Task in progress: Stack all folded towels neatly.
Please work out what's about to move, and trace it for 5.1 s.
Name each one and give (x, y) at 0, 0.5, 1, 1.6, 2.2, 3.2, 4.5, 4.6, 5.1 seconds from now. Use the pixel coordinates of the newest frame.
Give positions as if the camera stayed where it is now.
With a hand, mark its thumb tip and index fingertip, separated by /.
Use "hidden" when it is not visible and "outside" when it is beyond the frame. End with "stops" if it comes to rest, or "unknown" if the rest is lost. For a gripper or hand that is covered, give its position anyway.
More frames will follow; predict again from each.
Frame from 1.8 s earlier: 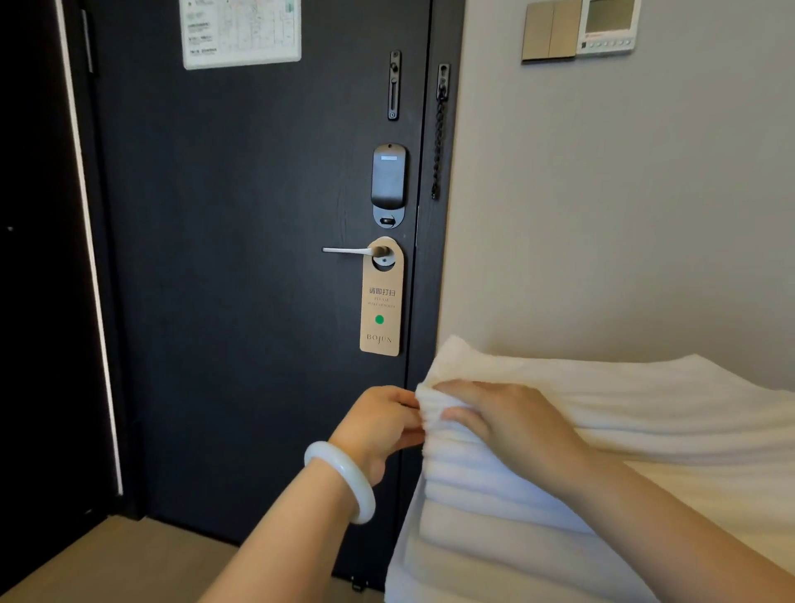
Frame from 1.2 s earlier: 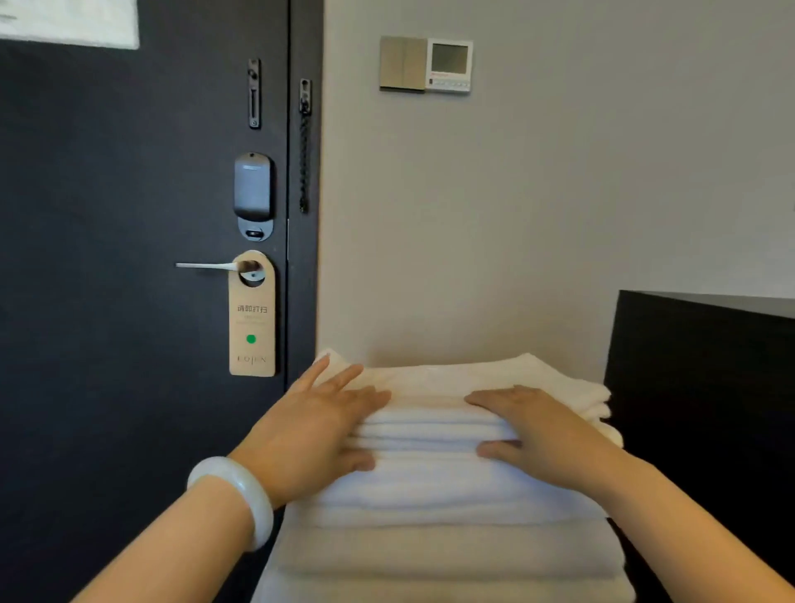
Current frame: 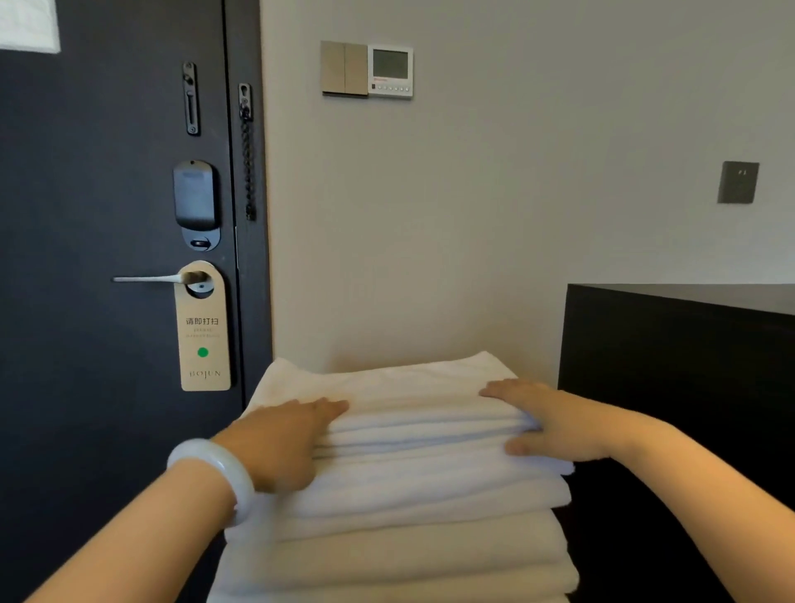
stack of folded white towels: (397, 463) (404, 470) (408, 476) (406, 483) (424, 473) (405, 487) (390, 456) (396, 468) (408, 478)
left hand: (320, 455)/(355, 394) (286, 458)/(336, 384) (269, 465)/(313, 413) (298, 507)/(326, 381) (247, 536)/(238, 499) (215, 540)/(231, 535) (264, 433)/(252, 425) (271, 449)/(259, 442) (279, 456)/(262, 456)
right hand: (506, 441)/(477, 387) (455, 439)/(430, 377) (479, 422)/(435, 387) (458, 500)/(453, 389) (293, 545)/(294, 405) (386, 541)/(387, 411) (506, 480)/(486, 396) (514, 518)/(491, 422) (518, 525)/(502, 419)

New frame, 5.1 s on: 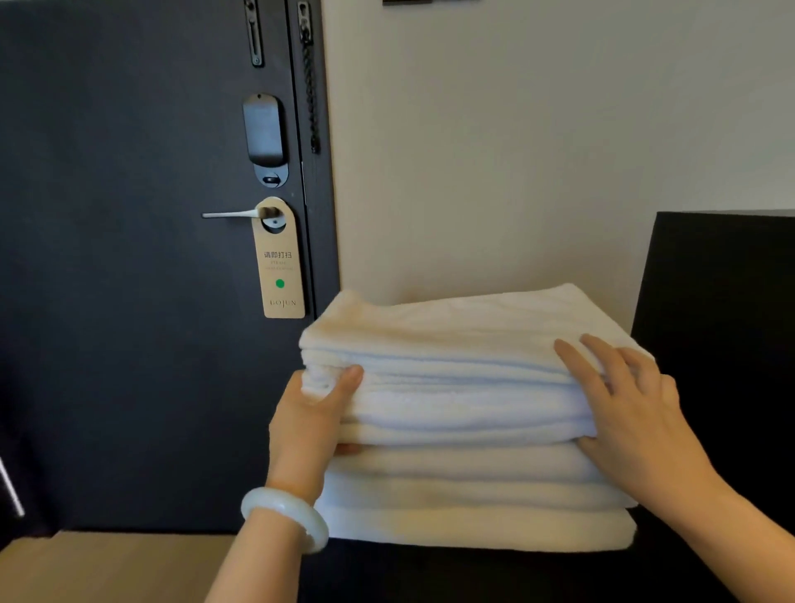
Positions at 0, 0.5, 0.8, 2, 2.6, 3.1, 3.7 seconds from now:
stack of folded white towels: (472, 393) (456, 392) (459, 394) (457, 406) (460, 404) (446, 404) (455, 407)
left hand: (357, 360)/(341, 361) (340, 357)/(330, 369) (339, 364)/(329, 368) (299, 477)/(312, 454) (309, 462)/(310, 441) (292, 462)/(313, 449) (335, 372)/(337, 302)
right hand: (581, 443)/(572, 342) (577, 447)/(563, 343) (584, 463)/(571, 343) (350, 490)/(315, 364) (339, 425)/(322, 325) (344, 470)/(342, 339) (504, 476)/(501, 324)

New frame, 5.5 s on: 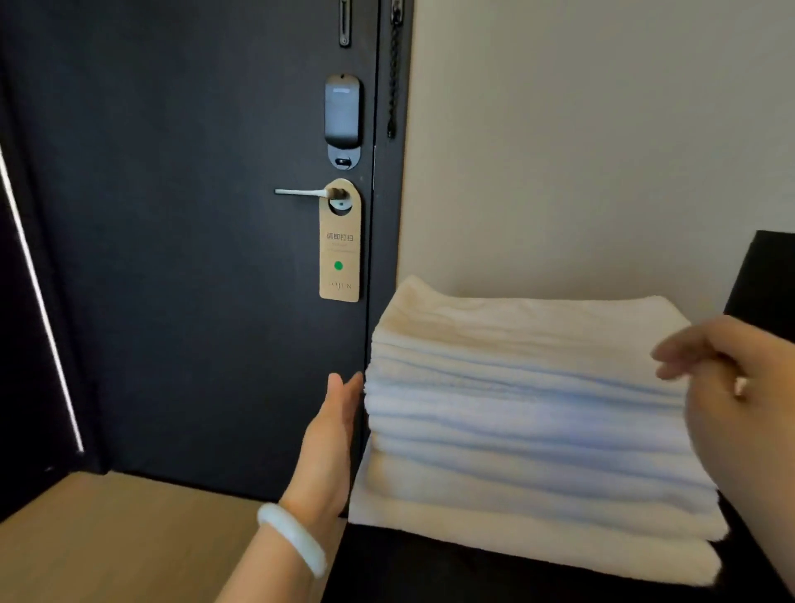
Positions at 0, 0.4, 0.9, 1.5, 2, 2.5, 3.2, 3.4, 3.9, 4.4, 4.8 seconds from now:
stack of folded white towels: (534, 413) (539, 406) (522, 415) (507, 415) (516, 409) (549, 413) (522, 410) (521, 408) (540, 407) (558, 413) (558, 414)
left hand: (337, 374)/(371, 376) (373, 327)/(406, 344) (360, 361)/(375, 382) (360, 378)/(372, 372) (368, 397)/(394, 403) (368, 396)/(395, 416) (389, 417)/(412, 430) (388, 417)/(397, 430) (410, 399)/(417, 408) (376, 366)/(413, 387) (395, 408)/(412, 391)
right hand: (690, 344)/(636, 339) (416, 337)/(418, 315) (424, 338)/(420, 311) (423, 341)/(416, 317) (423, 341)/(418, 316) (444, 350)/(440, 335) (683, 536)/(720, 498) (726, 541)/(711, 522) (741, 483)/(713, 487) (712, 419)/(702, 436) (677, 427)/(703, 438)

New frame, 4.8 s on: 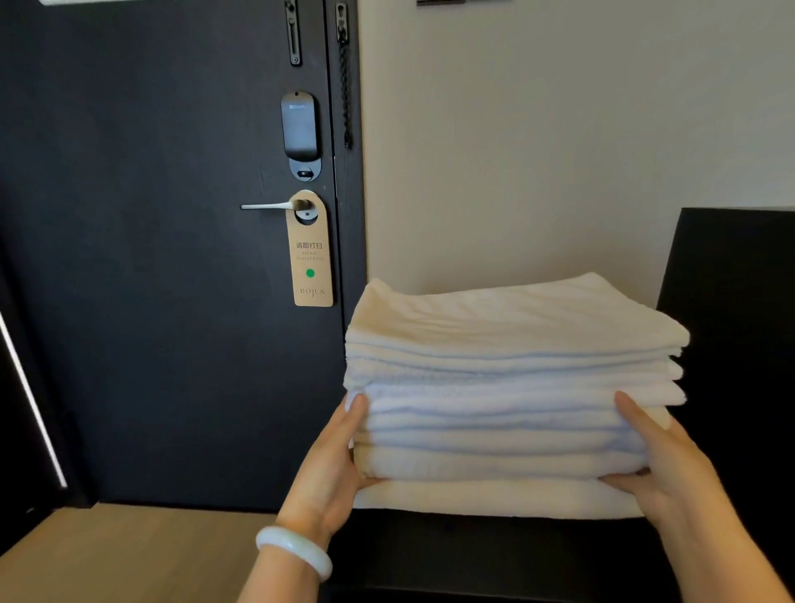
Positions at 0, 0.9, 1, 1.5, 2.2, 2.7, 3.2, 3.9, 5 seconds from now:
stack of folded white towels: (512, 385) (504, 351) (493, 353) (489, 380) (491, 389) (536, 388) (515, 389) (529, 379) (510, 389)
left hand: (367, 396)/(383, 380) (374, 363)/(375, 346) (363, 367)/(362, 352) (372, 380)/(381, 385) (332, 368)/(371, 368) (363, 363)/(400, 376) (376, 390)/(409, 408) (397, 289)/(393, 284) (488, 419)/(495, 310)
right hand: (614, 386)/(640, 394) (611, 374)/(631, 360) (598, 381)/(622, 367) (587, 390)/(624, 389) (461, 358)/(459, 338) (434, 319)/(433, 305) (434, 322)/(432, 309) (390, 329)/(381, 319) (633, 409)/(688, 323)

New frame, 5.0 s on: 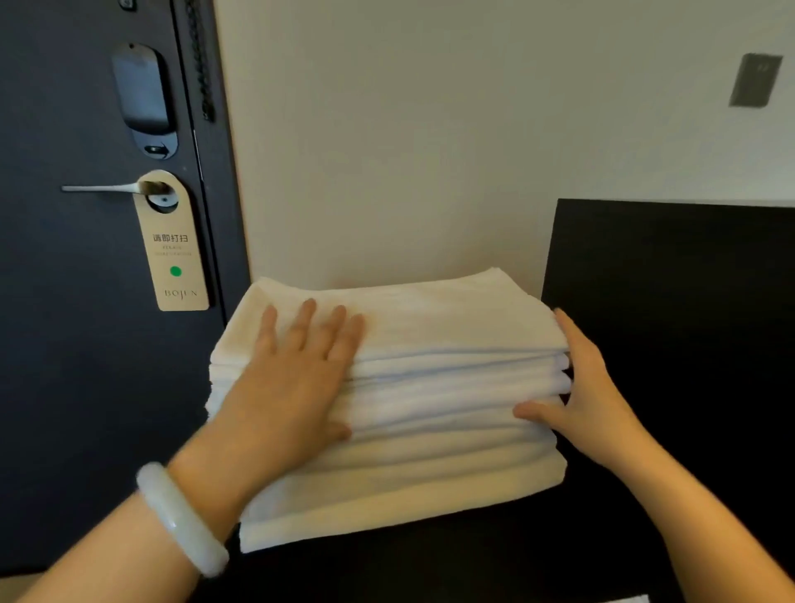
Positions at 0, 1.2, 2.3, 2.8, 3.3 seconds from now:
left hand: (361, 432)/(365, 308) (423, 459)/(432, 346) (362, 305)/(346, 290) (355, 325)/(348, 298) (354, 307)/(341, 288)
right hand: (510, 400)/(556, 310) (533, 402)/(526, 411) (402, 301)/(414, 279) (404, 320)/(417, 290) (404, 329)/(426, 317)

